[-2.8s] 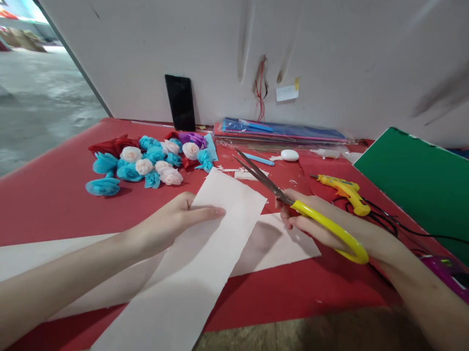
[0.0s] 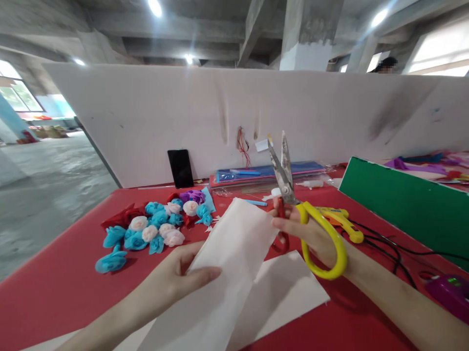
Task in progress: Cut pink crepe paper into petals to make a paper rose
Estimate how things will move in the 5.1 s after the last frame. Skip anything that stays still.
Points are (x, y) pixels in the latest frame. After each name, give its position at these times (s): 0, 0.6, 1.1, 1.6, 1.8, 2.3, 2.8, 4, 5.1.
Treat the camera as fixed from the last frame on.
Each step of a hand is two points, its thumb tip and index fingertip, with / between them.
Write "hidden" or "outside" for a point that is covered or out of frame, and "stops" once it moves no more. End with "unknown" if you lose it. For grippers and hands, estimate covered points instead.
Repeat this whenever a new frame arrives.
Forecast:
scissors with yellow and red handles: (293, 206) (279, 234) (281, 222) (283, 238) (287, 243) (286, 252) (284, 231) (282, 269) (278, 268)
folded pale pink crepe paper piece: (216, 283) (221, 296) (214, 280) (185, 269) (181, 237) (189, 242) (205, 233) (206, 239) (228, 259)
left hand: (229, 268)/(230, 260) (232, 272)/(213, 299) (223, 249)/(218, 260) (190, 241)/(187, 245) (178, 227)/(177, 228) (190, 233)/(188, 237) (208, 220)/(210, 218) (202, 214)/(207, 211) (204, 208)/(207, 204)
right hand: (269, 217)/(272, 215) (261, 246)/(268, 247) (267, 227)/(264, 243) (261, 242)/(258, 245) (265, 257)/(256, 248) (272, 272)/(270, 265) (253, 251)/(257, 230) (290, 278)/(279, 256) (254, 316)/(260, 242)

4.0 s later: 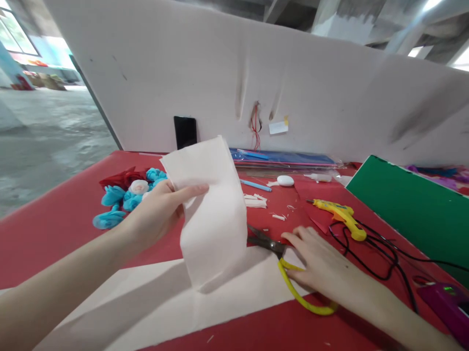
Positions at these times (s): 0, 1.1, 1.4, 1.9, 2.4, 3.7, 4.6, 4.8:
folded pale pink crepe paper piece: (213, 213) (234, 235) (233, 241) (233, 244) (229, 259) (233, 266) (245, 237) (248, 236)
left hand: (211, 185)/(215, 184) (213, 179)/(216, 176) (214, 181)/(219, 176) (220, 192)/(221, 192) (226, 208)/(229, 206) (225, 216)/(231, 212) (244, 232)/(253, 235) (246, 238)/(252, 243)
right hand: (289, 263)/(280, 241) (261, 296)/(268, 224) (284, 312)/(256, 266) (241, 330)/(216, 310) (230, 332)/(204, 323) (228, 350)/(204, 339) (250, 213)/(250, 215) (255, 209)/(255, 211)

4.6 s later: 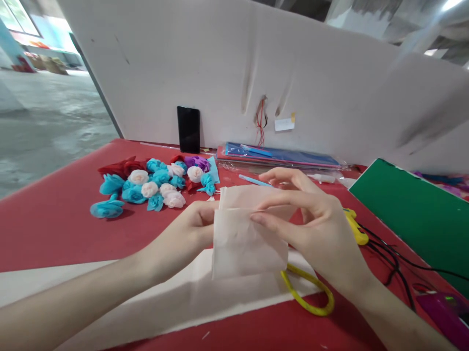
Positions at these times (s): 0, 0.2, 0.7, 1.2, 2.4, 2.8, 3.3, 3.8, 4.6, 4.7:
folded pale pink crepe paper piece: (248, 236) (251, 236) (254, 237) (239, 214) (266, 210) (263, 249) (263, 261) (261, 259) stops
left hand: (247, 231)/(256, 234) (249, 238)/(255, 243) (248, 236)/(250, 249) unknown
right hand: (255, 212)/(255, 214) (260, 208)/(261, 210) (263, 211)/(265, 215) (272, 246)/(280, 254) (284, 146)/(285, 147) (309, 203)/(312, 204) (308, 248)/(318, 256) (305, 246)/(316, 258) stops

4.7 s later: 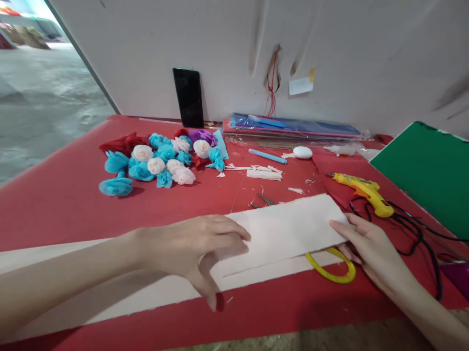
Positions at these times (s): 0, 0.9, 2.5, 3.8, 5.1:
folded pale pink crepe paper piece: (278, 233) (275, 232) (290, 241) (274, 197) (283, 208)
left hand: (223, 306)/(246, 256) (197, 274)/(232, 266) (224, 254)/(257, 247) (258, 207)/(257, 217) (261, 223)/(254, 238)
right hand: (327, 220)/(335, 231) (326, 222)/(334, 231) (304, 150)/(304, 152) (282, 189)/(289, 174) (304, 160)/(300, 166)

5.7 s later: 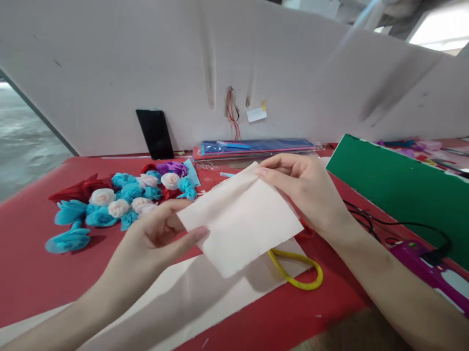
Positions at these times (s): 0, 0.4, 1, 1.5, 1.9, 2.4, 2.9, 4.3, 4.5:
folded pale pink crepe paper piece: (240, 218) (231, 209) (232, 202) (234, 199) (233, 199) (234, 200) (217, 208) (252, 255) (242, 285)
left hand: (205, 229)/(202, 219) (183, 205)/(164, 205) (179, 204)/(178, 201) (184, 205)/(183, 196) (182, 205)/(178, 180) (183, 202)/(168, 163) (178, 191)/(187, 197) (203, 246)/(185, 273) (209, 232)/(219, 247)
right hand: (254, 172)/(254, 175) (258, 168)/(261, 175) (256, 171)/(261, 175) (256, 168)/(261, 172) (257, 168)/(262, 172) (257, 167)/(262, 173) (252, 171)/(255, 180) (227, 195)/(232, 212) (209, 214)/(218, 233)

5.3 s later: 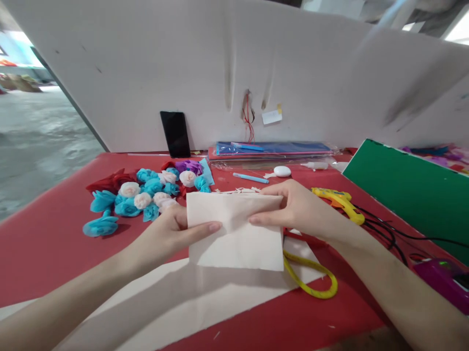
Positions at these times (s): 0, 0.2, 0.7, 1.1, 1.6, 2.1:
folded pale pink crepe paper piece: (236, 231) (230, 213) (209, 186) (205, 180) (222, 195) (216, 194)
left hand: (222, 228)/(220, 242) (216, 211)/(215, 223) (199, 190)/(196, 197) (194, 184)/(192, 189) (208, 200)/(208, 207) (201, 198)/(198, 201)
right hand: (250, 221)/(253, 221) (254, 203)/(250, 202) (257, 212)/(268, 224) (314, 258)/(286, 249) (259, 211)/(251, 217) (266, 201)/(259, 232)

